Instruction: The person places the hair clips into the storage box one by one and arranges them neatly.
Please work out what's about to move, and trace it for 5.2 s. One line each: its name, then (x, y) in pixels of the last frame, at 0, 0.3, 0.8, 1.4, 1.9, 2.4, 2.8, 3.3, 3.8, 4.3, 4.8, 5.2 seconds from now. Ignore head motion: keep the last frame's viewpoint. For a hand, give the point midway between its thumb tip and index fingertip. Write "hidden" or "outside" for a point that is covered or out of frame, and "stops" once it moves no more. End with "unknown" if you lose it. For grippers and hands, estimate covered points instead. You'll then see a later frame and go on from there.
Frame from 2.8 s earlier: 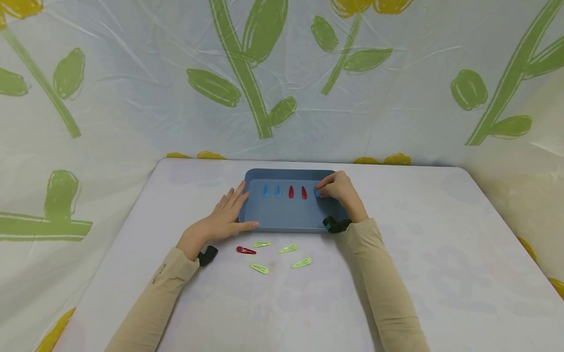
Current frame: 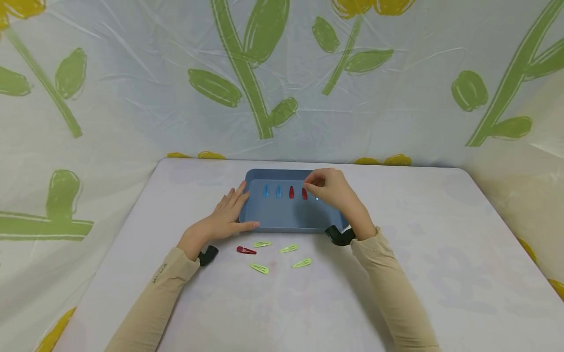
right hand: (305, 187) (298, 199) (296, 238) (308, 267) (308, 267) (308, 266) (307, 267) (305, 270) (304, 270) (300, 268) (292, 253) (284, 239)

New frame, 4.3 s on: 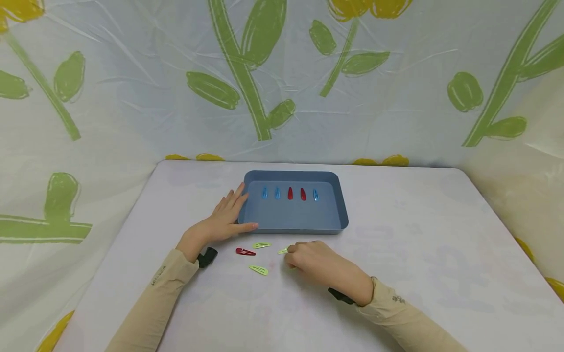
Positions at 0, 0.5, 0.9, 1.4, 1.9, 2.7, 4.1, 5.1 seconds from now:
light green hair clip: hidden hidden hidden (272, 214) (267, 191) (267, 178) (263, 209) (263, 210)
right hand: (299, 268) (290, 254) (283, 240) (277, 217) (271, 194) (267, 178) (265, 209) (264, 213)

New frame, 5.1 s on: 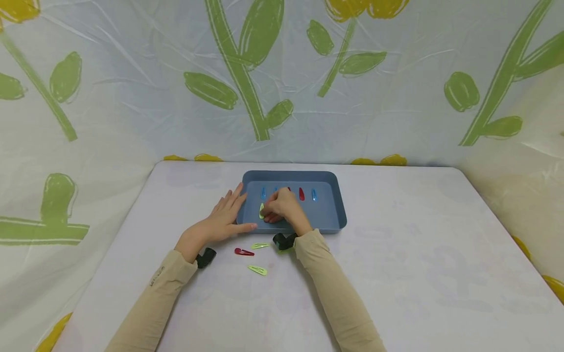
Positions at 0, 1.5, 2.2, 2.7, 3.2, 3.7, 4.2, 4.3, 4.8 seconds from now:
light green hair clip: (285, 251) (285, 251) (285, 251) (285, 250) (283, 250) (282, 249) (277, 246) (277, 244) (275, 228)
right hand: (262, 213) (273, 214) (289, 250) (290, 255) (286, 255) (288, 253) (284, 245) (283, 243) (280, 229)

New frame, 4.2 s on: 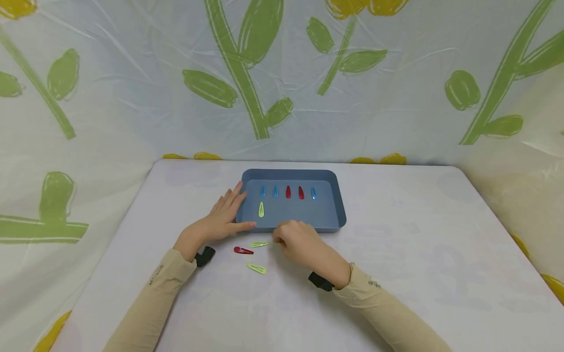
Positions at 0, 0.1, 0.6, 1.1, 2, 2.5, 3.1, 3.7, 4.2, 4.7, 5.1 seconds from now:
light green hair clip: (276, 244) (276, 243) (275, 227) (272, 203) (275, 197) (278, 201) (280, 204) (281, 208) (277, 210) stops
right hand: (283, 244) (282, 242) (280, 228) (278, 206) (278, 199) (280, 203) (283, 205) (283, 210) (279, 212) stops

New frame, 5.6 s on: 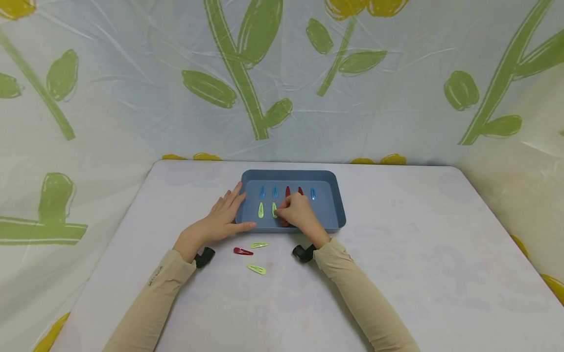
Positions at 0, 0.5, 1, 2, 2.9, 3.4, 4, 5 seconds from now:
right hand: (278, 215) (278, 215) (278, 215) (277, 212) (272, 207) (260, 212) (255, 239) (264, 263)

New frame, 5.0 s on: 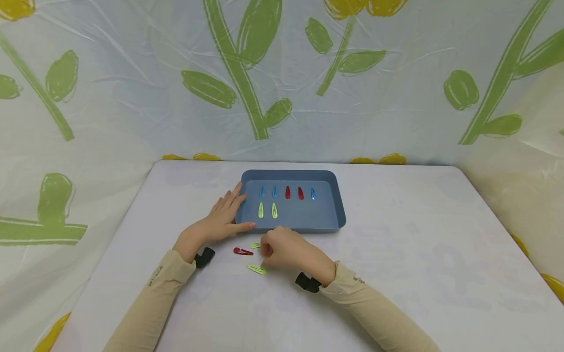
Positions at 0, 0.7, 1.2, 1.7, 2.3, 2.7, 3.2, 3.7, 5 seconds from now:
light green hair clip: (257, 269) (257, 269) (254, 271) (252, 270) (252, 271) (250, 266) (253, 246) (260, 225) (279, 203)
right hand: (264, 264) (267, 267) (265, 269) (261, 272) (260, 275) (258, 269) (260, 253) (265, 236) (283, 213)

